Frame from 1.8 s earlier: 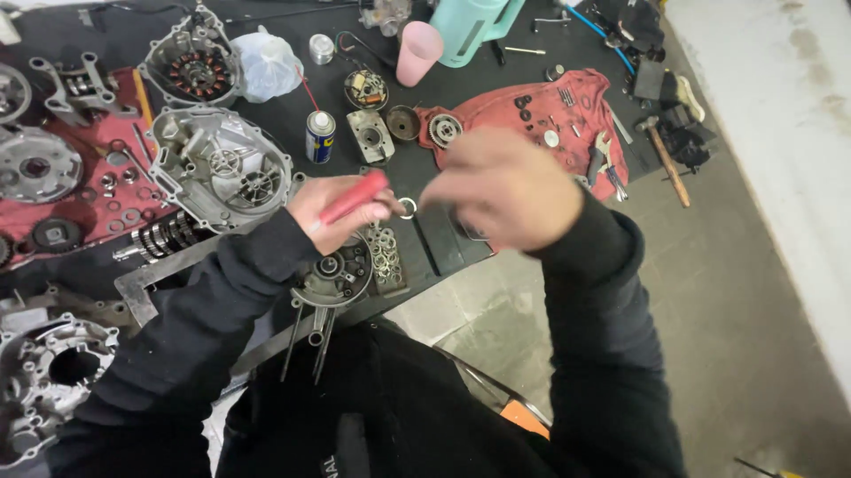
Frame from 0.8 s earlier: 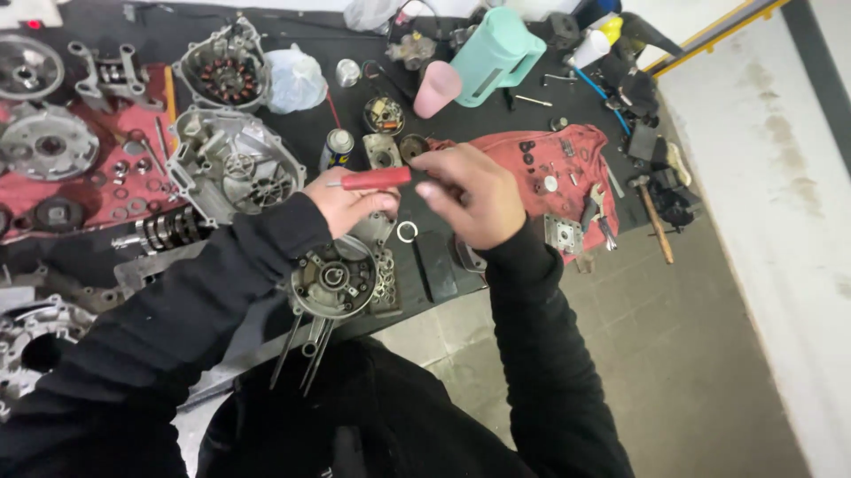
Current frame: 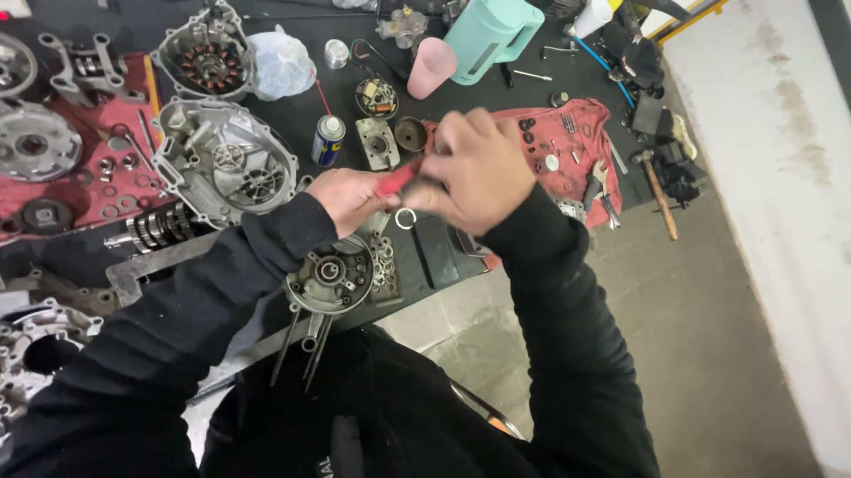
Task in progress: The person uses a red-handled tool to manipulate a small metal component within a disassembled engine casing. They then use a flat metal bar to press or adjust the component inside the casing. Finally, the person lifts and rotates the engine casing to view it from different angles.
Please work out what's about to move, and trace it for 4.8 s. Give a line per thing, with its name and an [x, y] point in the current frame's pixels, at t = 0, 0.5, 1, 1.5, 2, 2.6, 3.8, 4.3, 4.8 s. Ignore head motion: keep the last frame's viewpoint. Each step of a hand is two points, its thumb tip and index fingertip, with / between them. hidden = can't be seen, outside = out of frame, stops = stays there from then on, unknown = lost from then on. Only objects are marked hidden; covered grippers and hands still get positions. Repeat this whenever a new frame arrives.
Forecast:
red T-handle wrench: [398, 179] [391, 175] [393, 172] [392, 182] [385, 171] [385, 201] [199, 300] [236, 311] [236, 311]
small metal bolt: hidden hidden hidden hidden hidden hidden [365, 230] [371, 244] [404, 229]
left hand: [394, 203]/[392, 202] [398, 202]/[398, 196] [396, 198]/[400, 192] [397, 200]/[396, 196] [396, 204]/[396, 193] [389, 214]/[404, 191] [207, 321]/[196, 329] [235, 275]/[226, 261] [282, 244]/[287, 234]
right hand: [397, 220]/[411, 177] [391, 234]/[409, 197] [390, 237]/[396, 188] [391, 238]/[393, 188] [384, 221]/[405, 169] [381, 242]/[402, 193] [360, 219]/[365, 210] [370, 252]/[373, 238] [403, 233]/[396, 226]

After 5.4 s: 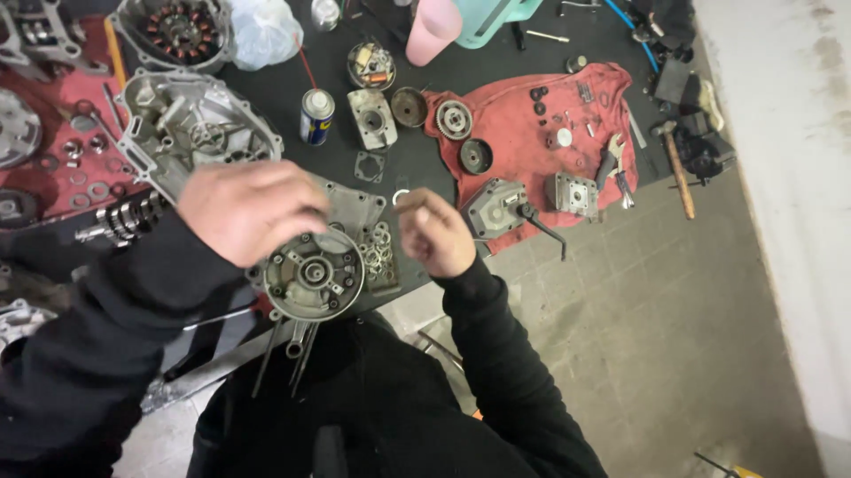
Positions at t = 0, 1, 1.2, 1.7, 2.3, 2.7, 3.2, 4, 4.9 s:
red T-handle wrench: [229, 315] [229, 315] [229, 315] [250, 294] [242, 272] [187, 273] [87, 320] [91, 337] [188, 356]
small metal bolt: [416, 223] hidden hidden hidden [486, 164] stops
left hand: [326, 228]/[310, 206] [165, 340]/[166, 306] [166, 355]/[161, 317] [234, 290]/[233, 297] [235, 282]/[230, 287] [209, 293]/[191, 284] [176, 319]/[156, 310] [195, 318]/[186, 299] [226, 322]/[236, 298]
right hand: [427, 207]/[409, 206] [514, 134]/[510, 140] [507, 139]/[507, 137] [503, 141]/[501, 132] [367, 248]/[361, 232] [267, 298]/[272, 285] [273, 299]/[273, 283] [252, 285]/[255, 270] [224, 267]/[182, 263]

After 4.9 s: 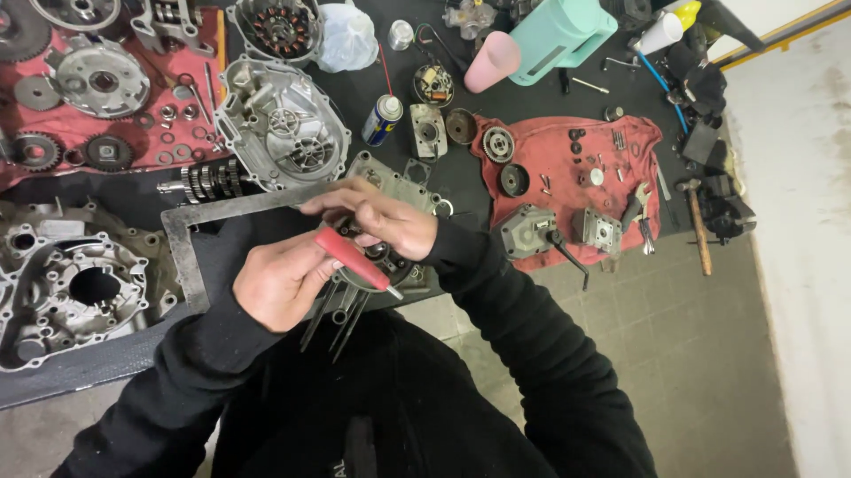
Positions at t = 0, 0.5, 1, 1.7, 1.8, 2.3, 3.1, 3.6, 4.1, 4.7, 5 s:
red T-handle wrench: [352, 260] [372, 267] [346, 266] [359, 271] [341, 268] [345, 282] [367, 260] [355, 263] [342, 306] [329, 271] [329, 263]
left hand: [337, 263]/[350, 244] [344, 268]/[351, 256] [352, 268]/[344, 254] [352, 273]/[344, 261] [355, 276]/[345, 262] [345, 270]/[351, 260] [357, 268]/[346, 261] [351, 270]/[352, 263] [349, 280]/[349, 271] [337, 273]/[355, 260] [351, 273]/[347, 251]
right hand: [364, 208]/[312, 207] [336, 218]/[274, 220] [338, 189]/[273, 199] [317, 206]/[265, 211] [317, 207]/[264, 211] [309, 209]/[264, 217] [305, 207]/[262, 216] [295, 214]/[258, 224] [288, 237]/[256, 245] [290, 230]/[258, 239] [293, 227]/[257, 234]

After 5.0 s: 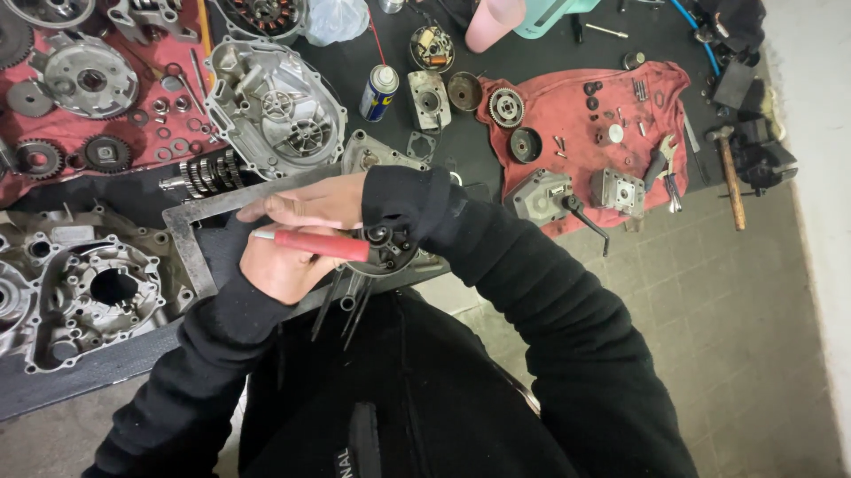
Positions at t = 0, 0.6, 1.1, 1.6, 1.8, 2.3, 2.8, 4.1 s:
red T-handle wrench: [319, 244] [323, 249] [318, 259] [341, 249] [358, 259] [372, 252] [340, 263] [365, 243]
left hand: [343, 253]/[337, 231] [348, 252]/[334, 236] [341, 249]/[334, 241] [348, 254]/[342, 238] [343, 258]/[343, 248] [354, 252]/[337, 239] stops
right hand: [270, 212]/[239, 220] [274, 199]/[249, 218] [280, 214]/[249, 221] [279, 217]/[243, 224] [276, 217]/[241, 219] [281, 213]/[244, 215] [280, 209]/[244, 212] [268, 208]/[254, 210]

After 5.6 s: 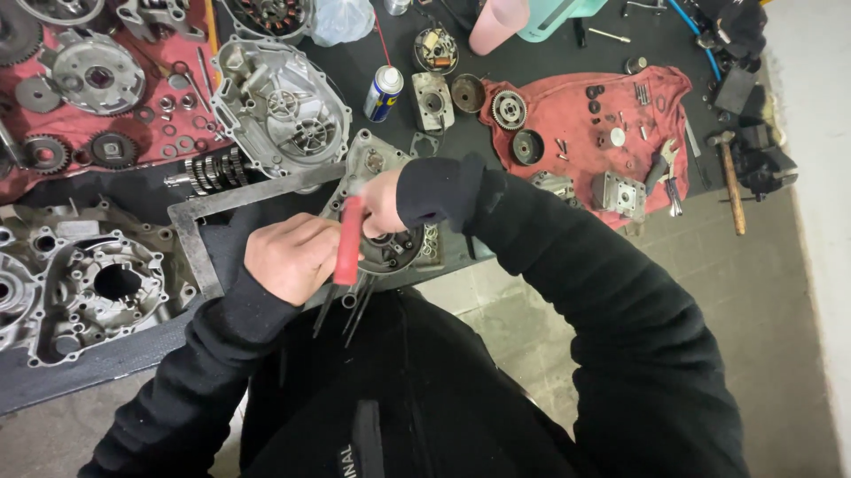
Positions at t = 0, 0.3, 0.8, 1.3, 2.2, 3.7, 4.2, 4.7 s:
red T-handle wrench: [348, 242] [341, 259] [349, 265] [340, 276] [362, 278] hidden hidden hidden
left hand: [349, 253]/[344, 241] [348, 253]/[340, 249] [352, 251]/[340, 248] [351, 267]/[367, 247] [357, 263]/[350, 256] unknown
right hand: [371, 231]/[366, 223] [362, 230]/[346, 233] [363, 227]/[348, 235] [362, 223]/[352, 233] [352, 232]/[349, 238] [601, 225]/[593, 216] [692, 164]/[702, 162] [678, 164]/[678, 154]

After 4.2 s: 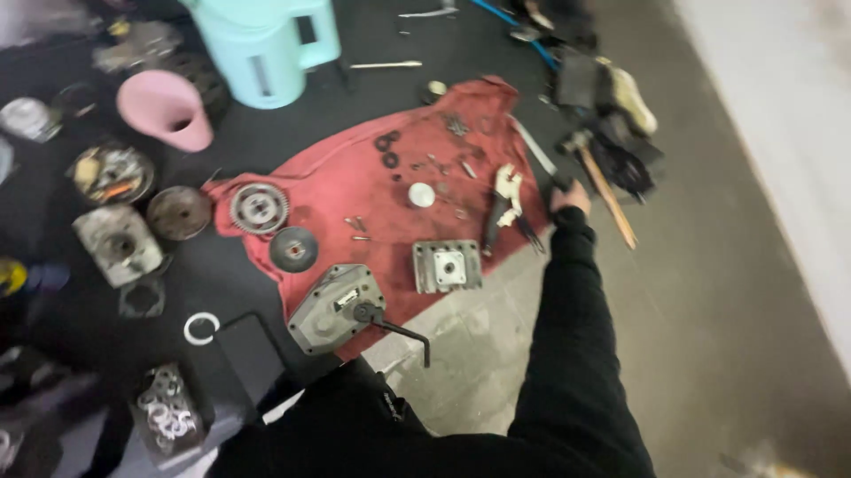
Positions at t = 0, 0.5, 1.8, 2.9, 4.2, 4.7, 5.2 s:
long knife with black handle: [545, 162] [539, 147] outside outside outside outside outside
right hand: [550, 189]/[563, 182] [540, 187]/[540, 174] outside outside outside outside outside

